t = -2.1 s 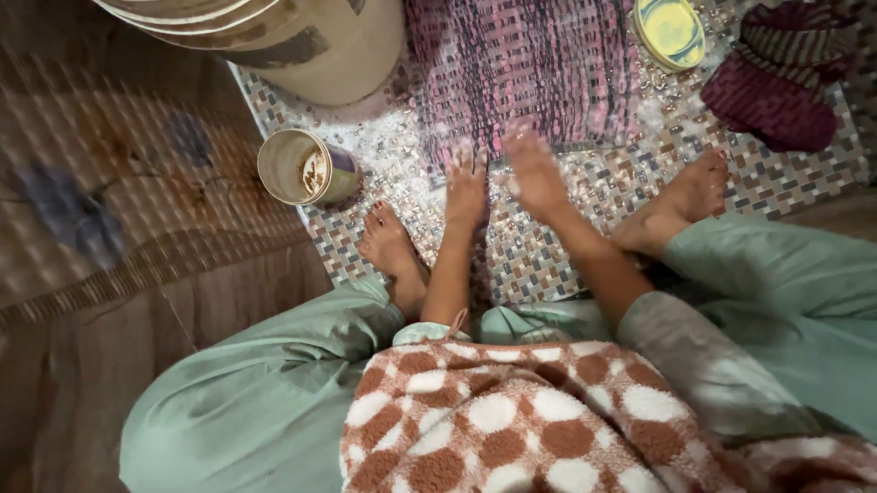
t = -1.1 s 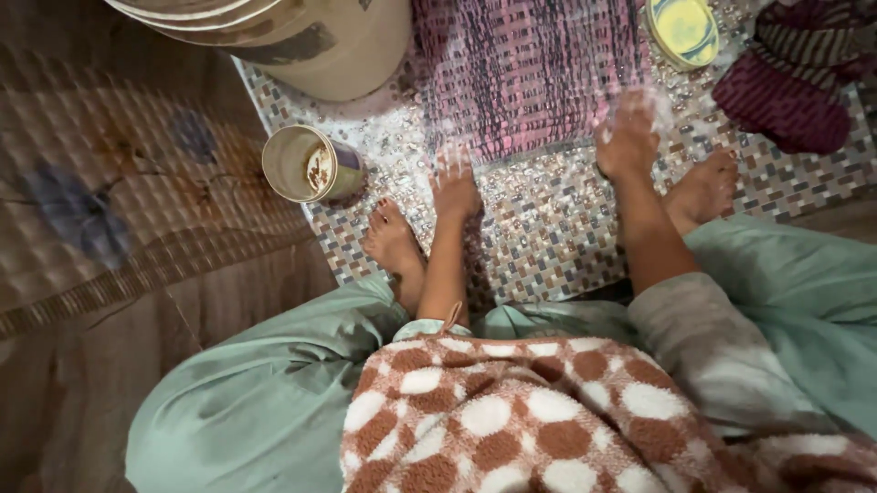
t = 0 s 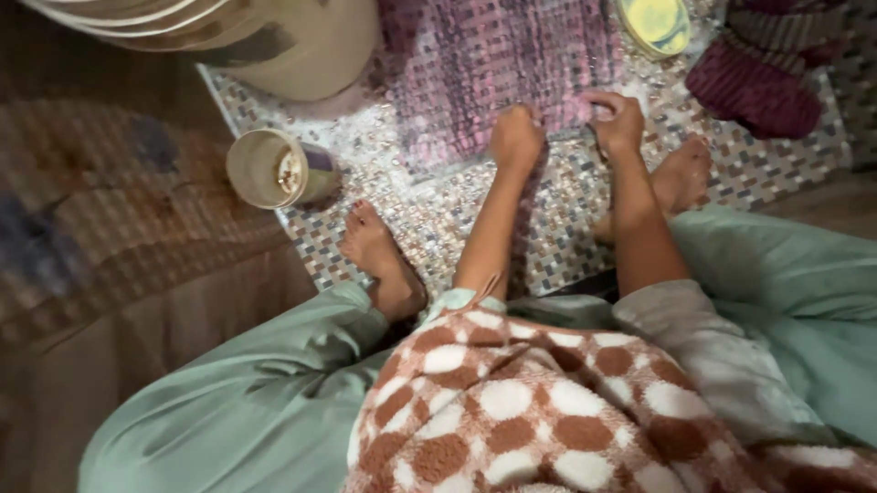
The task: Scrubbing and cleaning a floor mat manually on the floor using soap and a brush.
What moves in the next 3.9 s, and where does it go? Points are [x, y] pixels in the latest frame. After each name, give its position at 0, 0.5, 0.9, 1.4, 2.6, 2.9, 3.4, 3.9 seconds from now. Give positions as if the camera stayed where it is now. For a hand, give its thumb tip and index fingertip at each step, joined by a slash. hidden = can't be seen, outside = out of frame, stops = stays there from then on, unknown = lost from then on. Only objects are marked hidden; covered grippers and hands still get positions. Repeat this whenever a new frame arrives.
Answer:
pink and black woven floor mat: [500, 71] [484, 60] [470, 60] [473, 64] [475, 71] stops
left hand: [527, 131]/[523, 123] [558, 116]/[548, 105] [548, 108]/[537, 103] [540, 119]/[538, 114] [542, 117]/[530, 112] [546, 117]/[538, 112] stops
right hand: [589, 118]/[585, 96] [569, 107]/[571, 97] [558, 103]/[561, 96] [563, 104]/[569, 94] [563, 100]/[570, 93] [557, 106]/[568, 99] stops

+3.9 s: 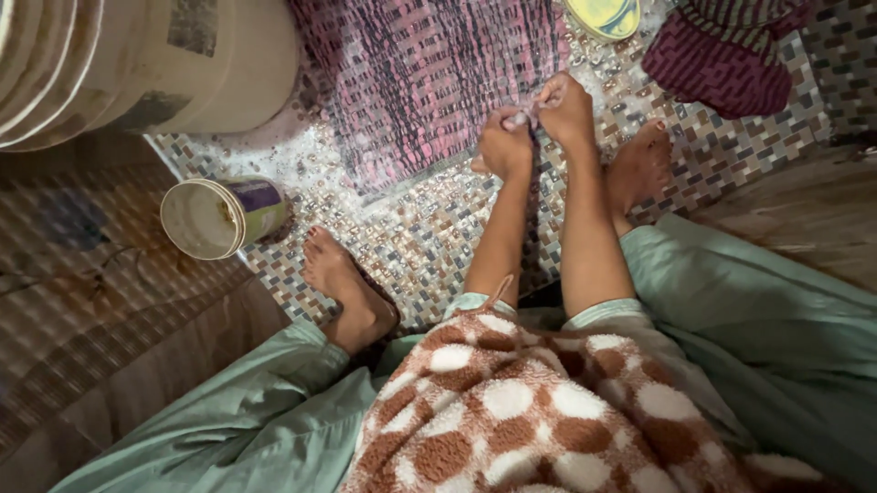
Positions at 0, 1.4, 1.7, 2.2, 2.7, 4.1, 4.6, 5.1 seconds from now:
left hand: [519, 120]/[513, 111] [510, 116]/[513, 99] [513, 107]/[507, 98] [514, 144]/[508, 113] [447, 176]/[398, 152] [446, 205]/[367, 180] [410, 187]/[382, 181] [409, 183]/[391, 189]
right hand: [538, 103]/[543, 96] [552, 90]/[569, 81] [553, 91]/[565, 86] [533, 105]/[555, 95] [491, 155]/[508, 112] [510, 150]/[536, 101] [540, 139]/[528, 125] [540, 132]/[542, 129]

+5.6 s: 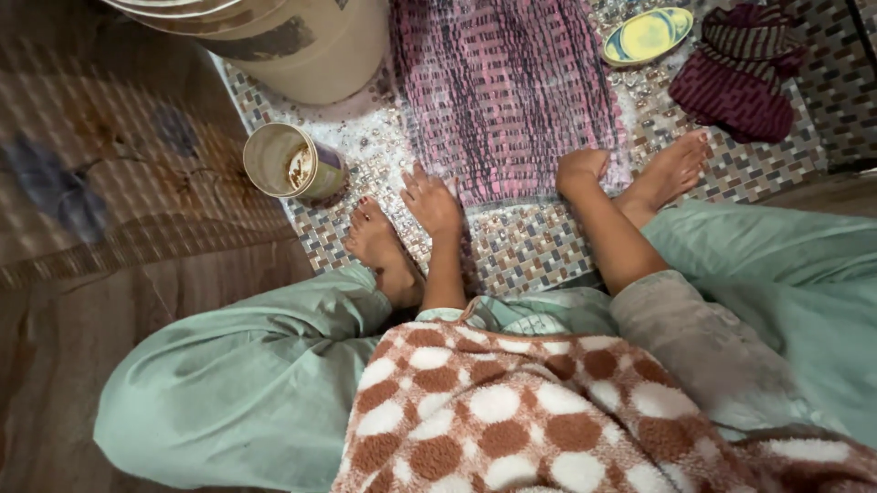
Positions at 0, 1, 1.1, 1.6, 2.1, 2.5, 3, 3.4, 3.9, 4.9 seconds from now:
pink and black woven floor mat: [507, 89] [473, 70] [483, 70] [486, 83] [486, 97] [497, 81] [497, 98] stops
yellow oval scrub brush: [647, 36] [647, 36] [647, 36] [647, 36] [647, 36] [655, 101] [519, 181] [497, 211] [569, 147] [467, 212]
left hand: [456, 179]/[437, 183] [448, 75]/[415, 53] [447, 75]/[414, 49] [475, 125]/[442, 103] [487, 174]/[479, 143] [494, 199]/[478, 164] [472, 228]/[450, 201] [470, 227]/[440, 199] [484, 240]/[441, 200] [458, 227]/[433, 196]
right hand: [571, 173]/[575, 174] [484, 60]/[494, 18] [486, 61]/[495, 22] [485, 120]/[496, 83] [588, 107]/[596, 65] [620, 120]/[644, 81] [501, 198]/[523, 139] [489, 230]/[490, 171] [547, 175]/[552, 137] [457, 229]/[450, 195]

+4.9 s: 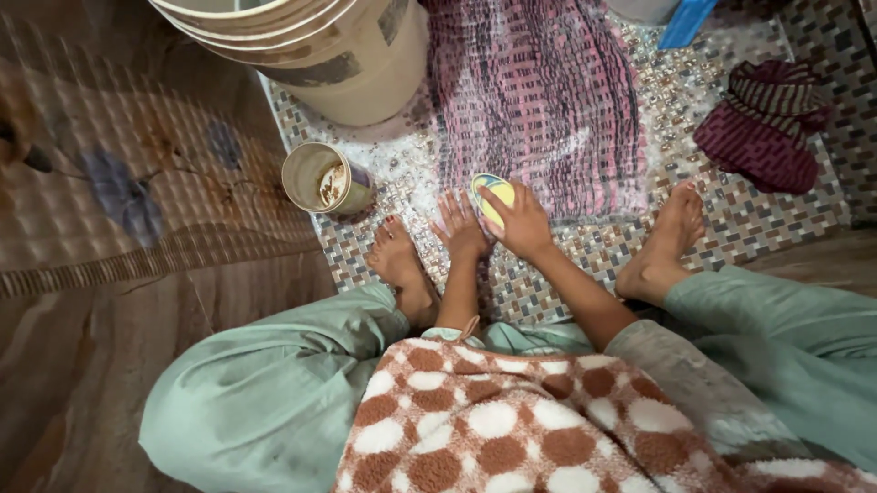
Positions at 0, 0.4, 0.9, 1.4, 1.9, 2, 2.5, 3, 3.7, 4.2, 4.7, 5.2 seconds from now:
yellow oval scrub brush: [496, 203] [496, 203] [495, 203] [494, 204] [495, 203] [494, 203] [499, 207] [496, 206] [490, 202] [491, 204] [491, 197] [555, 144]
left hand: [482, 222]/[460, 190] [486, 226]/[460, 191] [481, 225]/[460, 191] [483, 220]/[458, 190] [483, 229]/[458, 194] [482, 230]/[458, 196] [485, 248]/[455, 200] [487, 241]/[454, 195] [492, 229]/[454, 187] [487, 228]/[462, 176] [486, 225]/[462, 171] [494, 229]/[452, 173]
right hand: [483, 220]/[480, 186] [483, 220]/[481, 186] [483, 220]/[481, 187] [488, 224]/[483, 186] [489, 222]/[480, 184] [489, 223]/[480, 186] [492, 225]/[483, 191] [491, 224]/[482, 189] [488, 225]/[478, 186] [491, 230]/[481, 188] [488, 223]/[481, 184] [532, 162]/[550, 133]

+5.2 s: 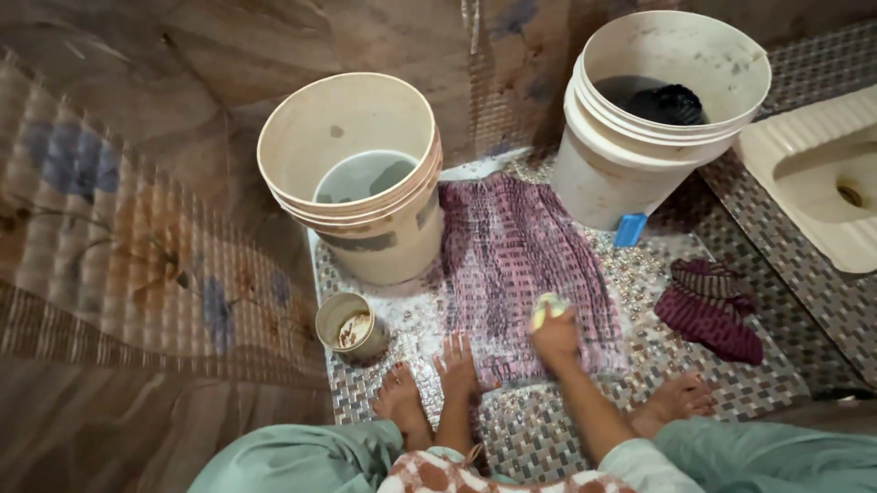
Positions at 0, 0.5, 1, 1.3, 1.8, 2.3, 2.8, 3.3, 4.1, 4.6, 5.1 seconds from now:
pink and black woven floor mat: [523, 277] [523, 279] [526, 269] [530, 270] [526, 274] [556, 287] [540, 283] [542, 281] [538, 277] [542, 279] [541, 286]
yellow oval scrub brush: [550, 314] [579, 298] [574, 305] [490, 353] [540, 359] [572, 360] [560, 338] [548, 323] [535, 317] [499, 332] [507, 322]
left hand: [499, 388]/[461, 333] [504, 393]/[458, 341] [506, 391]/[459, 339] [496, 386]/[460, 342] [504, 389]/[455, 337] [517, 372]/[472, 336] [526, 375]/[485, 345] [525, 381]/[482, 344] [516, 389]/[474, 353] [508, 373]/[474, 352] [490, 364]/[474, 362]
right hand: [531, 328]/[545, 304] [558, 311]/[569, 293] [542, 327]/[557, 304] [486, 367]/[504, 338] [529, 369]/[550, 342] [553, 369]/[574, 345] [545, 354]/[560, 329] [539, 335]/[559, 316] [529, 340]/[540, 316] [500, 348]/[507, 319] [504, 338]/[531, 308]

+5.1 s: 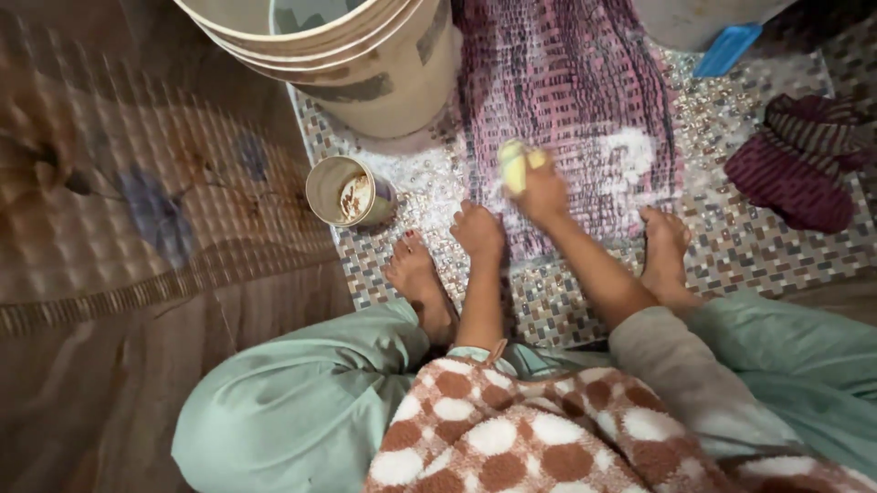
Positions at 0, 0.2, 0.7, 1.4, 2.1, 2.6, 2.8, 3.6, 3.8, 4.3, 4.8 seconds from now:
pink and black woven floor mat: [565, 120] [569, 119] [564, 126] [562, 151] [562, 150] [563, 150] [561, 149] [557, 145] [564, 146] stops
yellow oval scrub brush: [518, 167] [566, 145] [628, 142] [612, 156] [505, 203] [543, 185] [553, 173] [651, 125] [500, 193] [501, 179] [522, 161]
left hand: [495, 214]/[477, 212] [487, 218]/[480, 217] [507, 205]/[503, 189] [509, 230]/[477, 181] [501, 226]/[474, 181] [506, 229]/[474, 181] [509, 229]/[471, 181] [513, 233]/[470, 181] [511, 233]/[469, 182] [502, 228]/[469, 184] [501, 235]/[468, 188]
right hand: [513, 186]/[548, 149] [550, 169]/[579, 127] [611, 148]/[650, 120] [589, 178]/[613, 142] [504, 214]/[526, 174] [533, 203]/[565, 164] [540, 195]/[566, 164] [611, 142]/[661, 114] [509, 200]/[531, 157] [502, 193]/[517, 159] [527, 179]/[551, 151]

